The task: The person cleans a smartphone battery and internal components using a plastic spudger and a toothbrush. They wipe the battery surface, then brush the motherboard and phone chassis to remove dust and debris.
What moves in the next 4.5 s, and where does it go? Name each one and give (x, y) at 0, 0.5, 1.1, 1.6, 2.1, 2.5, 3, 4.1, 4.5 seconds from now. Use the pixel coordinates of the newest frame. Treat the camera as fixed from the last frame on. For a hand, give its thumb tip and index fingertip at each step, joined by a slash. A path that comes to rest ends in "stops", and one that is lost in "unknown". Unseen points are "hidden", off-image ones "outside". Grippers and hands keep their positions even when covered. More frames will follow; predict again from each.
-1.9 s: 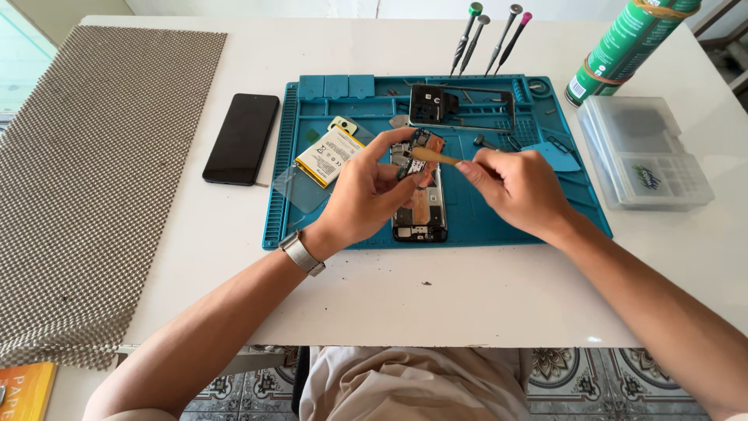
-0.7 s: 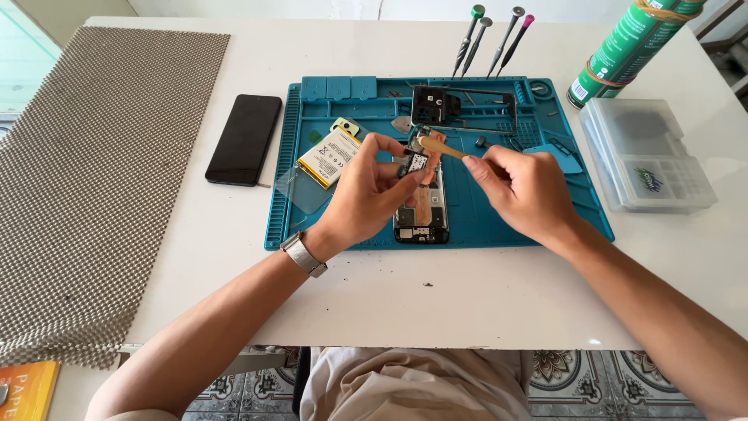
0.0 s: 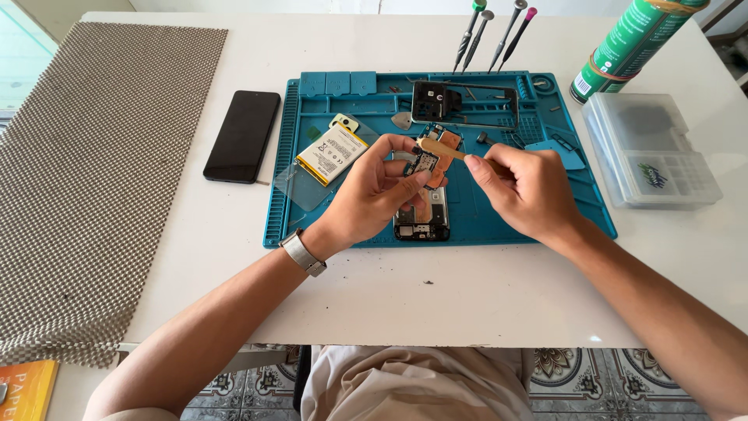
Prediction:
wooden toothbrush: (460, 156) (453, 161) (449, 163) (452, 162) (458, 157) (458, 159) (451, 168) (457, 158) (465, 151)
phone motherboard with copper foil: (432, 157) (430, 159) (426, 159) (427, 160) (431, 162) (431, 166) (433, 164) (421, 150) (421, 147)
left hand: (423, 175)/(418, 155) (424, 182)/(414, 158) (419, 179)/(407, 158) (419, 181)/(409, 159) (424, 183)/(412, 159) (425, 185)/(415, 161) (425, 187)/(416, 161) (417, 171)/(405, 149) (415, 170)/(406, 146)

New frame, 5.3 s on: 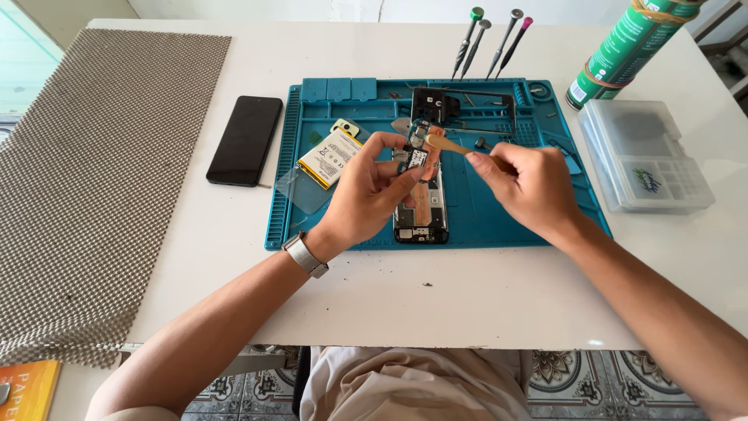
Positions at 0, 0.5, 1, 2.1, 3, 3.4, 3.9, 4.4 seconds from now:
wooden toothbrush: (464, 151) (459, 162) (450, 174) (464, 153) (466, 150) (471, 144) (469, 146) (463, 151)
phone motherboard with copper foil: (422, 151) (426, 150) (426, 146) (419, 150) (424, 159) (421, 152) (428, 164) (429, 168)
left hand: (417, 175)/(410, 152) (422, 178)/(412, 150) (423, 180)/(409, 148) (420, 178)/(412, 135) (426, 189)/(419, 138) (420, 180)/(410, 131) (428, 194)/(423, 140) (428, 196)/(425, 143)
right hand: (471, 161)/(491, 182) (467, 170)/(484, 191) (460, 182)/(480, 201) (471, 162)/(495, 181) (474, 159)/(496, 181) (478, 154)/(496, 179) (477, 154)/(503, 183) (471, 160)/(491, 184)

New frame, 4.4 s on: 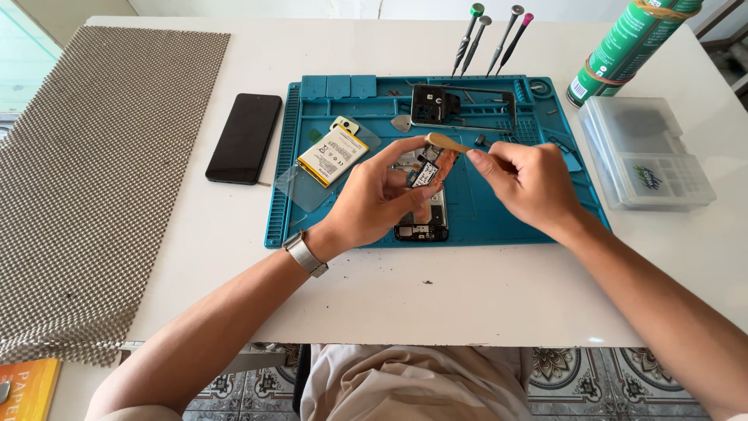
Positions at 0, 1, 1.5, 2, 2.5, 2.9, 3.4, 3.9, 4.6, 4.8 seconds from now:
wooden toothbrush: (464, 150) (445, 174) (443, 176) (459, 154) (457, 163) (453, 164) (442, 179) (444, 175) (442, 176) (463, 158)
phone motherboard with copper foil: (430, 167) (424, 154) (423, 150) (417, 149) (422, 155) (423, 157) (427, 156) stops
left hand: (429, 195)/(426, 142) (422, 184)/(414, 138) (421, 182)/(410, 137) (423, 180)/(411, 138) (424, 187)/(413, 141) (419, 190)/(414, 143) (424, 188)/(417, 142) stops
right hand: (472, 159)/(492, 183) (459, 181)/(478, 204) (456, 180)/(476, 204) (466, 167)/(485, 193) (465, 169)/(483, 193) (460, 172)/(478, 193) (456, 180)/(478, 204) (456, 180)/(477, 204) (453, 182)/(469, 203) (468, 165)/(485, 188)

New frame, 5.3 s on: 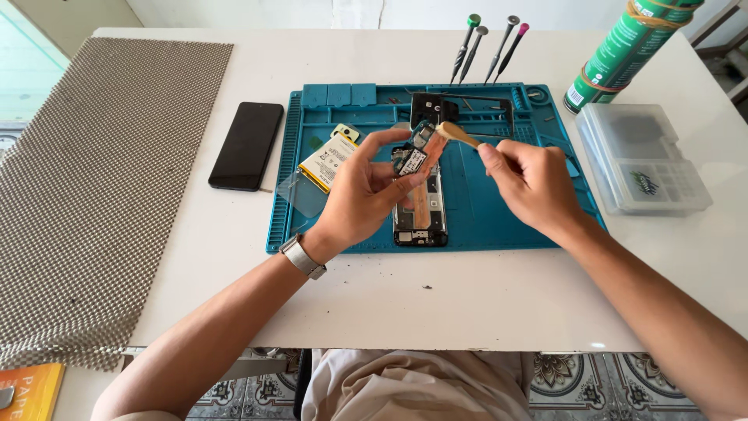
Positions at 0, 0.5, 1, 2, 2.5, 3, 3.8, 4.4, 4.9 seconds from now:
wooden toothbrush: (475, 143) (456, 215) (438, 222) (454, 161) (448, 172) (451, 168) (461, 161) (448, 174) (444, 167)
phone motherboard with copper foil: (421, 152) (439, 178) (430, 176) (417, 171) (408, 167) (391, 159) (398, 161) (404, 171) (391, 152)
left hand: (419, 182)/(408, 136) (410, 169)/(414, 139) (423, 192)/(420, 151) (415, 177)/(415, 164) (413, 174)/(420, 161) (409, 168)/(414, 171) (411, 172)/(421, 174) (418, 185)/(430, 179) (395, 153)/(395, 179)
right hand: (480, 152)/(498, 180) (460, 195)/(469, 184) (452, 212)/(456, 192) (458, 173)/(478, 185) (450, 181)/(471, 193) (454, 179)/(473, 191) (461, 170)/(478, 185) (452, 184)/(467, 197) (450, 177)/(469, 192)

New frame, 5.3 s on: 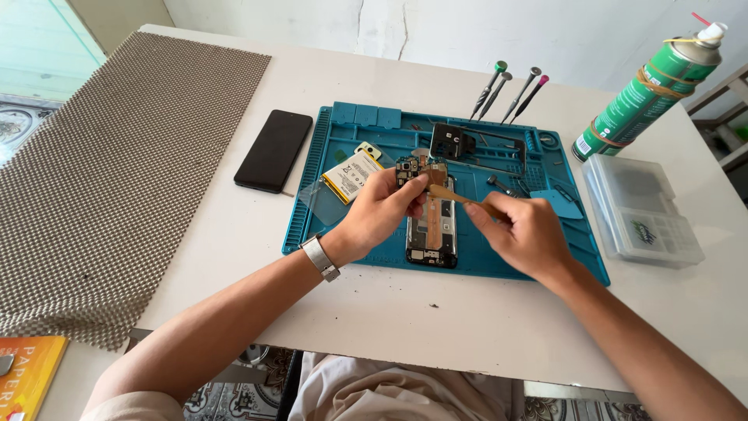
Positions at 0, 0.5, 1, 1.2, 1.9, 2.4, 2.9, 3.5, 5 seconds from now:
wooden toothbrush: (464, 200) (466, 204) (469, 202) (467, 206) (472, 197) (481, 190) (482, 193) (473, 199) (503, 173)
phone motherboard with copper foil: (421, 174) (425, 179) (431, 180) (437, 181) (438, 180) (437, 182) (435, 184) (443, 192) (443, 186)
left hand: (424, 178)/(424, 197) (424, 182)/(426, 202) (420, 175)/(440, 191) (419, 170)/(441, 195) (418, 169)/(444, 193) (417, 170)/(446, 190) (439, 205)/(451, 199) (442, 213)/(457, 204) (442, 203)/(439, 179)
right hand: (471, 211)/(485, 227) (471, 211)/(490, 224) (473, 210)/(492, 218) (471, 214)/(490, 221) (474, 206)/(494, 219) (484, 199)/(500, 216) (481, 201)/(501, 218) (473, 206)/(496, 223) (506, 183)/(518, 208)

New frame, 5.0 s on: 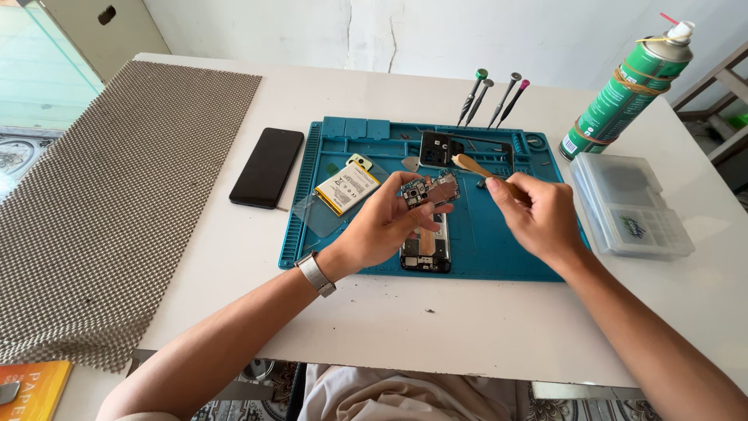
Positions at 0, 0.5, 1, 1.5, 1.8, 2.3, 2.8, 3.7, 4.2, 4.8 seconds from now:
wooden toothbrush: (487, 175) (480, 184) (499, 173) (454, 209) (455, 209) (477, 186) (485, 182) (474, 187) (480, 182) (483, 179)
phone motherboard with copper foil: (429, 191) (423, 185) (425, 182) (424, 175) (426, 175) (419, 169) (424, 172) (421, 174) (429, 188) (429, 189)
left hand: (429, 208)/(426, 184) (426, 202)/(433, 188) (427, 201)/(437, 188) (414, 182)/(426, 194) (405, 177)/(435, 179) (400, 176)/(426, 177) (406, 180)/(432, 179) (407, 182)/(426, 190) (415, 191)/(429, 202) (417, 192)/(422, 212)
right hand: (491, 185)/(505, 208) (479, 196)/(494, 211) (503, 181)/(515, 201) (456, 219)/(471, 222) (456, 218)/(471, 224) (478, 197)/(491, 212) (485, 193)/(498, 211) (476, 196)/(493, 212) (481, 192)/(494, 211) (482, 189)/(500, 211)

